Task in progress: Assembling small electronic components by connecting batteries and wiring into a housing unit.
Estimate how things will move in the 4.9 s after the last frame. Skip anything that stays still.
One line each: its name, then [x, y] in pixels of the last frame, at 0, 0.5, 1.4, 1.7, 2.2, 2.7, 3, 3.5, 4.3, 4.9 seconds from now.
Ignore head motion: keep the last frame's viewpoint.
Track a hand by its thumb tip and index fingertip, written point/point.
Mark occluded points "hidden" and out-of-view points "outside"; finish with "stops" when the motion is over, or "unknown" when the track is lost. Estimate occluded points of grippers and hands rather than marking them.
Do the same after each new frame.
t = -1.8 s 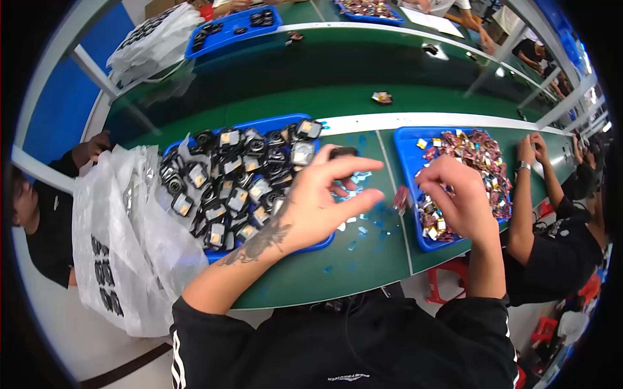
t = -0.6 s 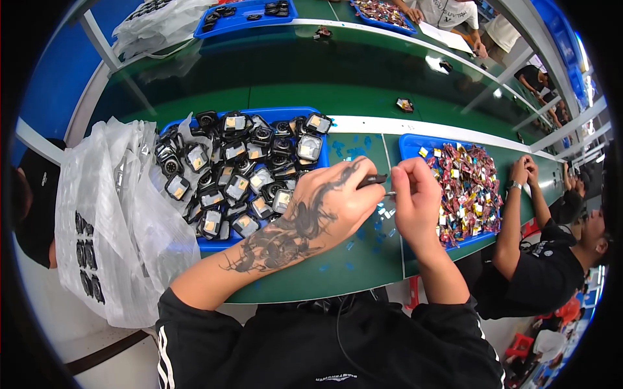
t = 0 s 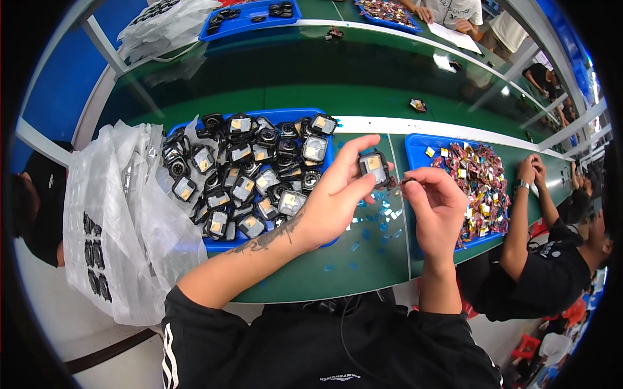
black watch housing: [374, 168] [376, 175] [392, 181] [397, 192] [393, 185] [385, 167] [382, 168] [381, 180] [380, 193] [377, 192]
red circuit board with battery: [399, 187] [378, 199] [388, 214] [389, 219] [384, 214] [372, 202] [373, 206] [402, 190] [397, 224] [393, 184]
left hand: [376, 181]/[382, 148] [375, 186]/[381, 163] [383, 204]/[396, 170] [385, 203]/[404, 175] [385, 198]/[399, 170] [372, 174]/[386, 142] [369, 173]/[384, 134] [388, 208]/[396, 196] [371, 207]/[392, 195] [387, 203]/[393, 181]
right hand: [406, 185]/[408, 175] [394, 190]/[394, 177] [393, 191]/[400, 190] [392, 197]/[423, 190] [391, 194]/[419, 185] [393, 198]/[383, 191] [393, 191]/[374, 185] [411, 191]/[426, 158] [407, 210]/[407, 208] [396, 201]/[413, 186]

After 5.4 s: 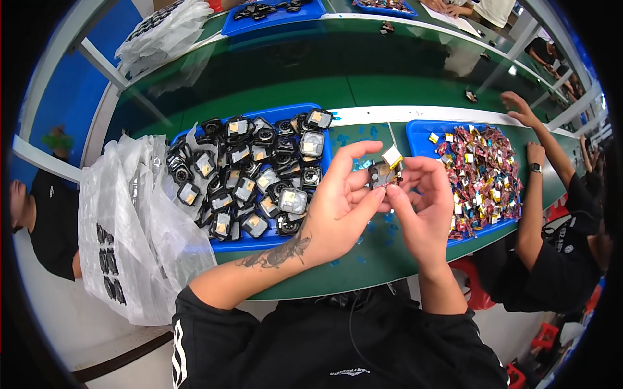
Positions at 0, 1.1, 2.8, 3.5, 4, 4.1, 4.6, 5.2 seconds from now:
black watch housing: [381, 175] [438, 80] stops
red circuit board with battery: [393, 167] [441, 86] stops
black watch housing: hidden hidden [357, 194] [349, 210] [359, 200] [351, 198] [349, 197] [364, 180]
red circuit board with battery: hidden hidden [393, 200] [375, 216] [384, 194] [383, 194] [379, 197] [361, 201]
left hand: [381, 192]/[379, 148] [306, 149]/[309, 134] [384, 216]/[399, 185] [373, 210]/[371, 202] [380, 198]/[379, 191] [378, 196]/[375, 189] [375, 196]/[372, 189] [353, 175]/[354, 162]
right hand: [388, 190]/[406, 164] [401, 98]/[404, 92] [401, 193]/[407, 182] [385, 197]/[383, 200] [389, 184]/[388, 177] [389, 188]/[386, 179] [384, 192]/[382, 184] [366, 211]/[363, 201]

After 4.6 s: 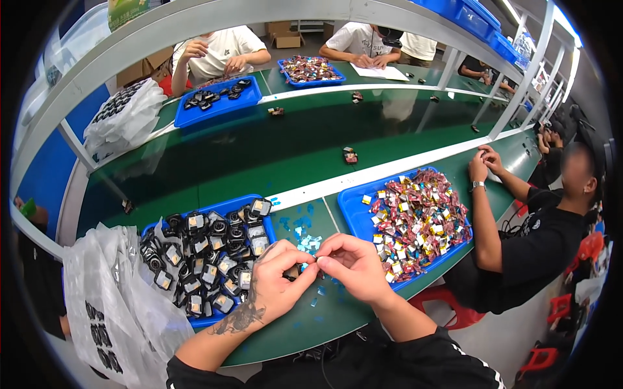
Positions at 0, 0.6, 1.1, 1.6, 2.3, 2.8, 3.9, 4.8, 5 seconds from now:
black watch housing: [293, 271] [312, 258] [286, 259] [296, 258] [308, 259] [290, 255] [287, 258] [285, 182] [299, 173]
red circuit board with battery: [318, 266] [307, 273] [319, 267] [319, 276] [320, 279] [320, 272] [318, 249] [302, 167] [306, 165]
left hand: [315, 266]/[311, 261] [295, 252]/[295, 240] [310, 253]/[315, 232] [314, 263]/[317, 235] [313, 265]/[317, 237] [307, 264]/[321, 249] [317, 264]/[320, 237] [274, 232]/[265, 205] [269, 233]/[268, 225]
right hand: [320, 261]/[319, 255] [311, 279]/[308, 271] [327, 254]/[329, 246] [323, 256]/[325, 251] [320, 258]/[344, 250] [338, 267]/[337, 254] [327, 257]/[337, 244] [309, 174]/[311, 157] [311, 167]/[317, 156]

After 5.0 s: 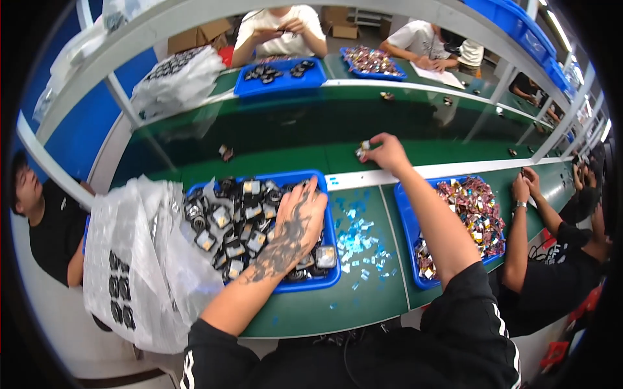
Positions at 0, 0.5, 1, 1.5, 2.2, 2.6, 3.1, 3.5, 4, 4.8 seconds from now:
black watch housing: [362, 154] [419, 146] stops
red circuit board with battery: [364, 149] [419, 145] stops
black watch housing: hidden [320, 204] [338, 210] [326, 216] [337, 214] [345, 232] [352, 244] [341, 225] [335, 225] [360, 216]
red circuit board with battery: hidden hidden hidden hidden [362, 231] [367, 241] [368, 254] [366, 239] [360, 231] [382, 234]
left hand: [321, 207]/[321, 199] [325, 202]/[321, 189] [329, 200]/[342, 189] [339, 211]/[344, 199] [358, 234]/[363, 223] [362, 248]/[361, 240] [364, 262]/[366, 253] [358, 245]/[357, 237] [355, 234]/[354, 228] [357, 220]/[363, 198]
right hand: [366, 153]/[373, 143] [346, 177]/[344, 178] [358, 210]/[352, 214] [423, 190]/[428, 193] [361, 241]/[364, 236] [373, 240]/[371, 233] [369, 239]/[366, 251] [371, 221]/[372, 218] [366, 231]/[364, 223] [384, 231]/[381, 219]

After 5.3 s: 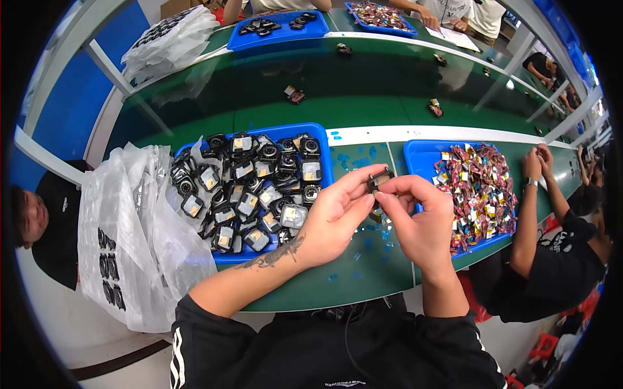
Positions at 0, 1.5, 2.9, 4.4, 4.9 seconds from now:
black watch housing: [380, 181] [368, 179] [381, 181] [344, 114] [366, 116]
red circuit board with battery: [378, 212] [374, 202] [384, 210] [337, 112] [361, 114]
left hand: [375, 201]/[384, 167] [361, 186]/[370, 155] [373, 213]/[392, 183] [316, 161]/[318, 150] [322, 145]/[327, 136]
right hand: [382, 195]/[385, 190] [394, 202]/[395, 192] [389, 207]/[407, 193] [354, 114]/[358, 112] [441, 143]/[442, 141]

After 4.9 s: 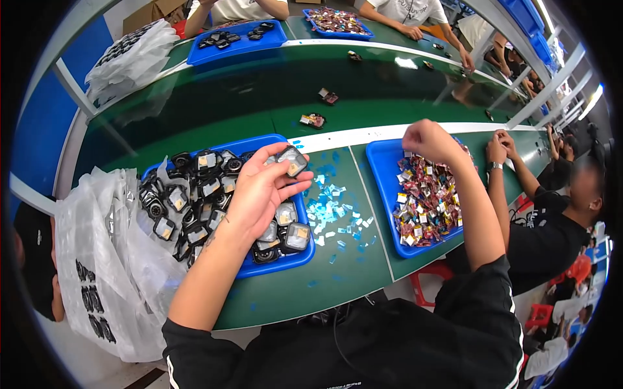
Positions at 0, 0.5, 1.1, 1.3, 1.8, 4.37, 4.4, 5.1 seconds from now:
black watch housing: [290, 161] [313, 175] [338, 194] [339, 193] [350, 204] [326, 193] [330, 197] [354, 194]
red circuit board with battery: hidden [414, 151] [361, 213] [358, 212] [369, 221] [379, 235] [375, 235] [357, 239]
left hand: [288, 156]/[292, 146] [326, 185]/[333, 174] [355, 226]/[354, 216] [354, 223]/[353, 214] [366, 233]/[367, 225] [325, 200]/[328, 177] [324, 200]/[329, 181] [345, 214]/[352, 181]
right hand: [406, 142]/[406, 140] [421, 158]/[420, 150] [365, 213]/[365, 208] [364, 204]/[365, 198] [380, 211]/[393, 199] [389, 222]/[387, 214] [382, 226]/[380, 218] [357, 222]/[353, 214]

